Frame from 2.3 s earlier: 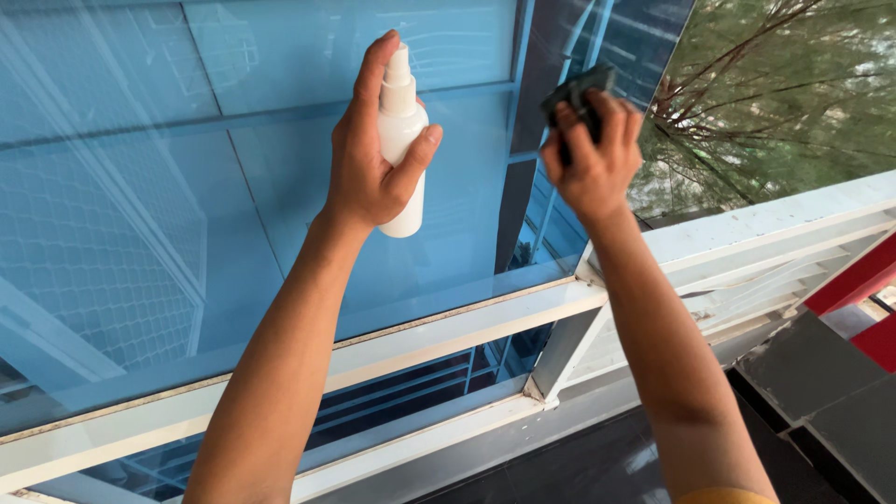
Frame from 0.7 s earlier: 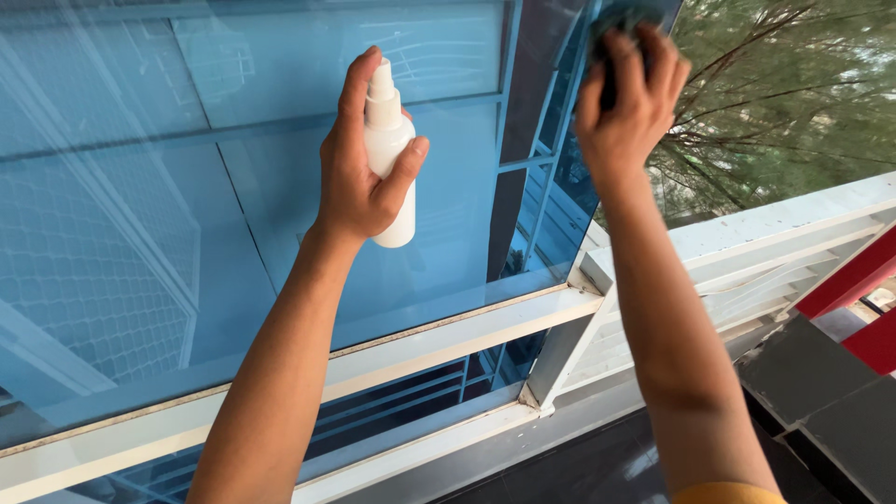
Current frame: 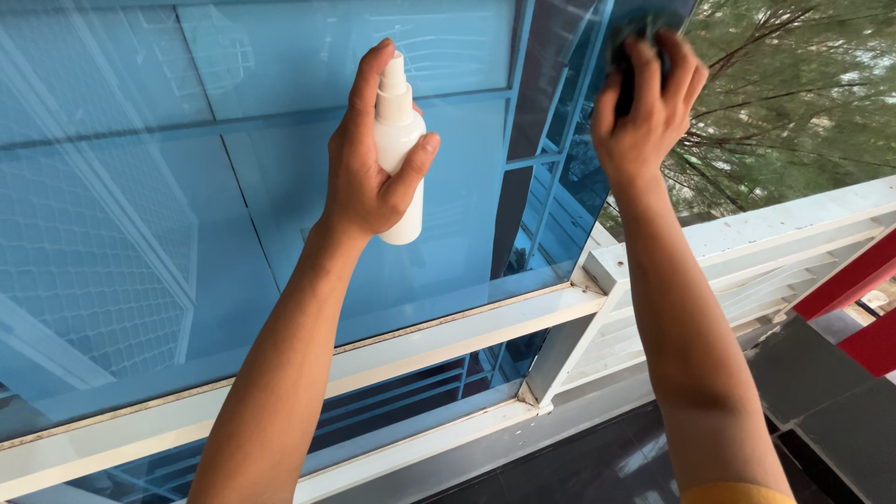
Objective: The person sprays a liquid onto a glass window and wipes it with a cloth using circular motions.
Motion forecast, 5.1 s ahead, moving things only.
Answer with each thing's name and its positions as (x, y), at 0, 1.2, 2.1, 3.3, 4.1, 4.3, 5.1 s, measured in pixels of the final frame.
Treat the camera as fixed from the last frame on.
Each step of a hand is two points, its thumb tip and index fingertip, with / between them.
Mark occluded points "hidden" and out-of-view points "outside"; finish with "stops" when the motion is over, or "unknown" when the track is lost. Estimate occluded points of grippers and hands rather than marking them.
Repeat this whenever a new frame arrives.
dark green striped cloth: (641, 53) (681, 22) (515, 38) (679, 89) (571, 80) (609, 68) (578, 84)
right hand: (626, 80)/(638, 45) (659, 40)/outside (501, 78)/(506, 23) (645, 108)/(740, 70) (543, 119)/(548, 82) (566, 110)/(594, 62) (529, 141)/(537, 87)

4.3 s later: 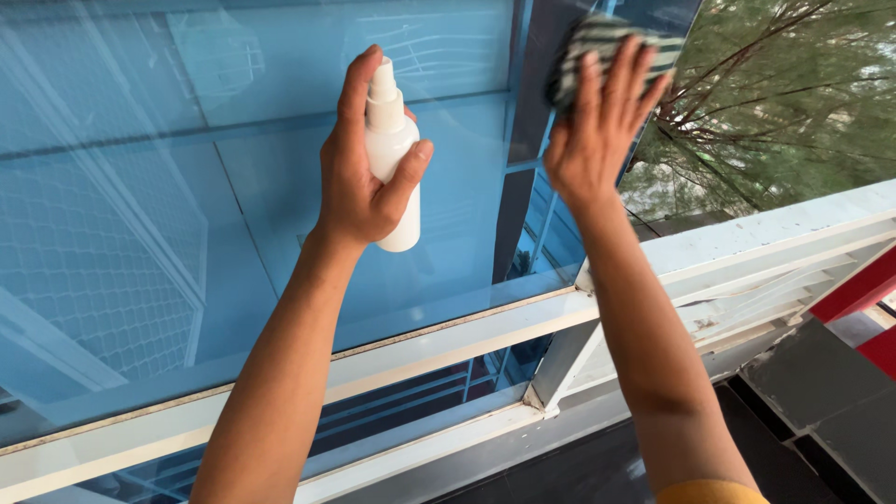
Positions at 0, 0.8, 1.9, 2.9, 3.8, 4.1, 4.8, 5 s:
white spray bottle: (392, 155) (391, 155) (396, 154) (393, 154) (395, 157) (395, 158) (387, 158) (361, 172)
dark green striped cloth: (609, 64) (577, 81) (641, 86) (630, 36) (598, 96) (597, 40) (517, 22) (414, 36)
left hand: (426, 144)/(372, 64) (423, 146)/(369, 66) (428, 141)/(376, 63) (427, 143)/(375, 66) (428, 145)/(377, 63) (428, 147)/(377, 63) (417, 149)/(364, 63) (392, 156)/(334, 77)
right hand: (566, 108)/(593, 59) (528, 140)/(535, 85) (617, 108)/(653, 61) (615, 50)/(655, 8) (566, 123)/(591, 78) (549, 59)/(594, 5) (481, 65)/(493, 6) (393, 81)/(365, 34)

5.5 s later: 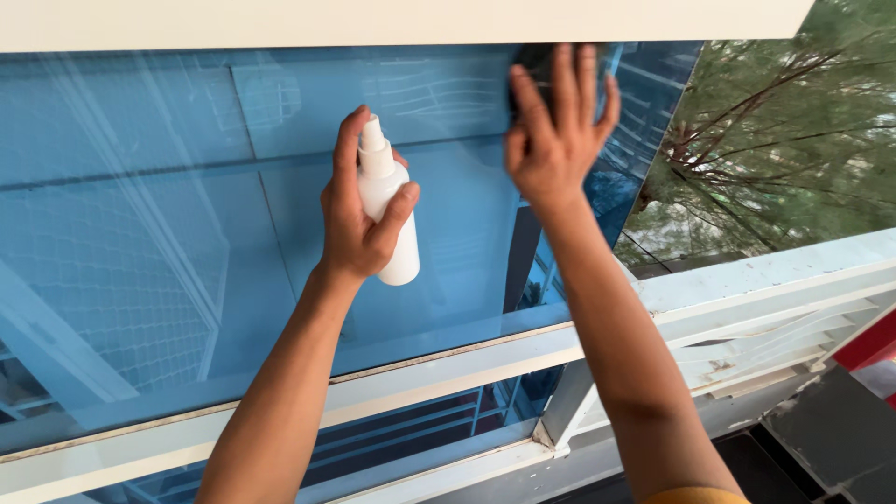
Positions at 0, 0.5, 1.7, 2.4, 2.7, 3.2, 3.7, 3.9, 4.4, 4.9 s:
white spray bottle: (385, 197) (367, 185) stops
dark green striped cloth: (554, 76) (653, 74) (668, 63) (674, 75) (623, 81) (653, 81) (627, 106) (609, 84) (601, 112) (498, 91)
left hand: (411, 185)/(366, 111) (393, 170)/(342, 98) (387, 163)/(326, 104) (394, 170)/(331, 112) (398, 173)/(335, 112) stops
right hand: (532, 112)/(519, 65) (619, 99)/(634, 50) (625, 76)/(667, 39) (635, 80)/(707, 62) (599, 92)/(667, 61) (620, 104)/(696, 56) (588, 145)/(630, 92) (577, 99)/(637, 51) (563, 154)/(596, 101) (478, 124)/(512, 63)

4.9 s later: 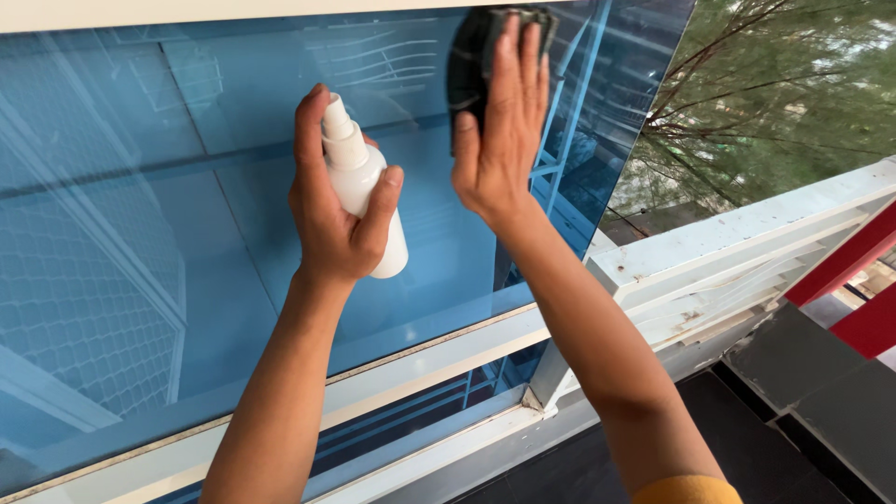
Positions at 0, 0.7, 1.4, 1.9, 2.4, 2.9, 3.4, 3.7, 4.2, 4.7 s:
white spray bottle: (360, 185) (362, 186) (400, 208) (508, 264) (536, 239) (551, 243) (427, 296) (402, 287) stops
dark green striped cloth: (493, 67) (544, 48) (660, 116) (608, 324) (633, 400) (644, 388) (627, 172) (569, 181) (590, 157) (616, 134)
left hand: (394, 169)/(319, 103) (394, 170)/(328, 103) (430, 193)/(376, 121) (526, 252)/(515, 185) (550, 222)/(544, 157) (569, 228)/(566, 169) (451, 279)/(416, 234) (425, 267)/(388, 224) stops
right hand: (471, 105)/(509, 34) (508, 81)/(493, 41) (638, 132)/(661, 91) (614, 335)/(627, 303) (644, 410)/(656, 376) (650, 397)/(671, 368) (601, 190)/(633, 160) (545, 207)/(562, 179) (575, 181)/(589, 153) (600, 153)/(612, 130)

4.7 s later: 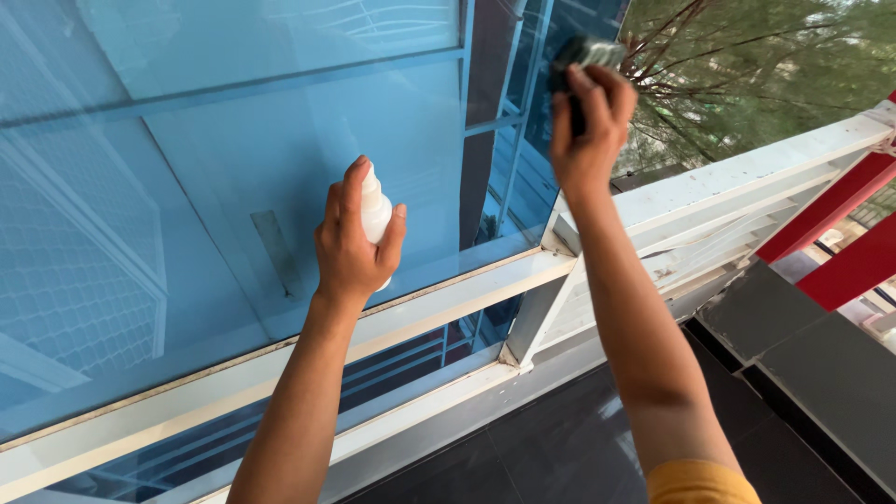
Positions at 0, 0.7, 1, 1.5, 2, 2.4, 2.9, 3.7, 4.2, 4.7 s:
dark green striped cloth: (582, 73) (565, 70) (589, 88) (587, 86) (548, 69) (575, 42) (565, 82) (497, 73) (534, 90) (498, 132)
right hand: (567, 93)/(579, 69) (555, 94)/(560, 66) (574, 112)/(582, 88) (574, 117)/(584, 76) (544, 105)/(551, 59) (564, 73)/(583, 29) (547, 110)/(559, 73) (486, 102)/(502, 57) (513, 120)/(531, 87) (477, 164)/(487, 141)

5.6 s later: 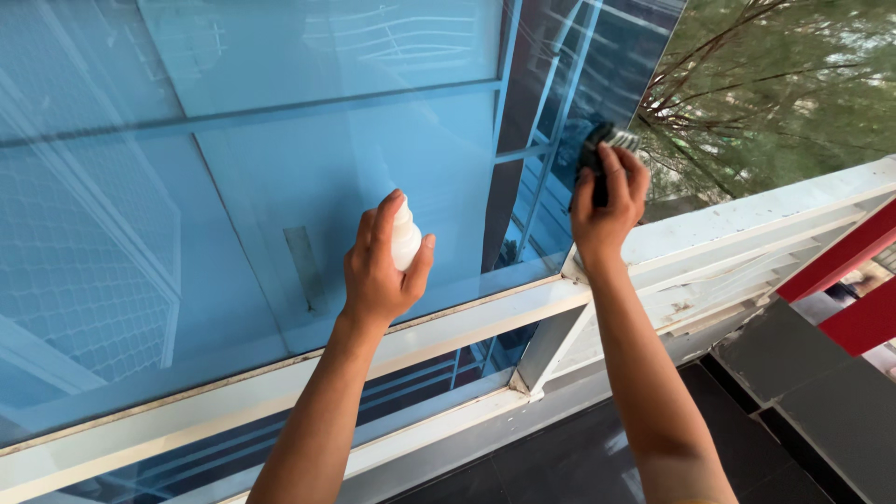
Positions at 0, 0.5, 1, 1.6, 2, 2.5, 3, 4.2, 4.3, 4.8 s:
white spray bottle: (406, 246) (406, 245) (404, 248) (405, 248) (406, 249) (405, 251) (404, 251) (407, 247) (408, 248) (430, 163)
dark green striped cloth: (605, 154) (617, 145) (631, 116) (639, 82) (635, 107) (639, 94) (610, 108) (588, 106) (598, 90) (570, 110)
left hand: (430, 236)/(398, 194) (431, 236)/(398, 194) (429, 238)/(396, 198) (429, 239)/(397, 196) (429, 239)/(397, 196) (429, 241)/(398, 199) (427, 240)/(397, 197) (431, 238)/(403, 191) (434, 237)/(402, 185) (460, 150)/(422, 81)
right hand: (590, 174)/(602, 149) (607, 167)/(617, 138) (620, 135)/(634, 104) (626, 110)/(636, 69) (627, 126)/(630, 90) (628, 124)/(631, 84) (598, 142)/(595, 98) (572, 144)/(571, 98) (579, 131)/(586, 79) (551, 149)/(548, 102)

